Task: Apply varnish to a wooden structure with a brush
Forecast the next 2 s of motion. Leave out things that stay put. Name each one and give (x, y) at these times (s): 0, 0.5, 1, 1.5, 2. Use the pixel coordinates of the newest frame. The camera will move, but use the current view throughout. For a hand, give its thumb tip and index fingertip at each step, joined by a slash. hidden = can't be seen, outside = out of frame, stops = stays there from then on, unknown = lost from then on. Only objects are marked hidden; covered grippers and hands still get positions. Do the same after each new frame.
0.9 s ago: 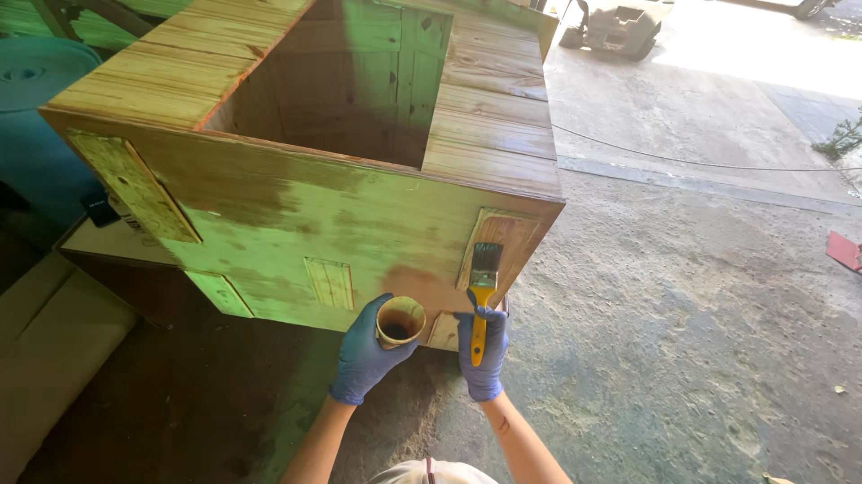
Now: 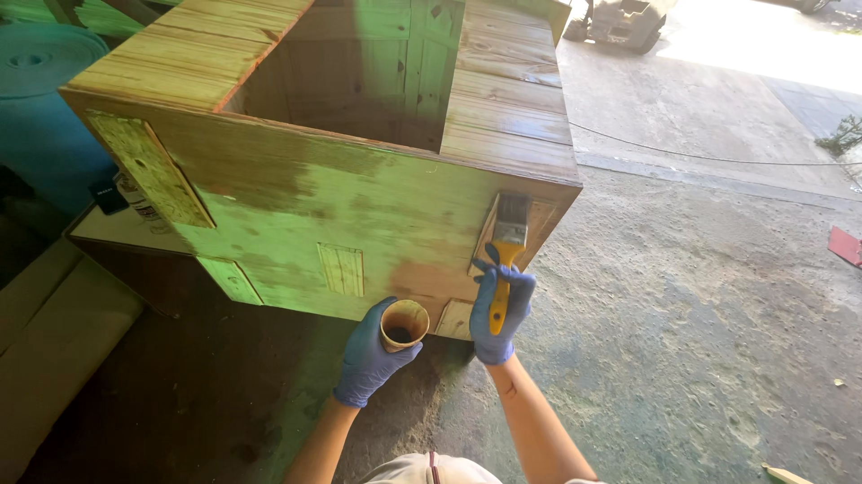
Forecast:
yellow-handled paintbrush: (506, 255) (497, 261) (502, 271) (474, 287) (464, 329)
left hand: (423, 342)/(396, 299) (418, 352)/(399, 316) (436, 322)/(409, 289) (436, 344)/(411, 304) (417, 351)/(391, 308)
right hand: (486, 271)/(498, 273) (482, 275)/(488, 274) (487, 287)/(499, 288) (457, 308)/(469, 307) (452, 343)/(461, 339)

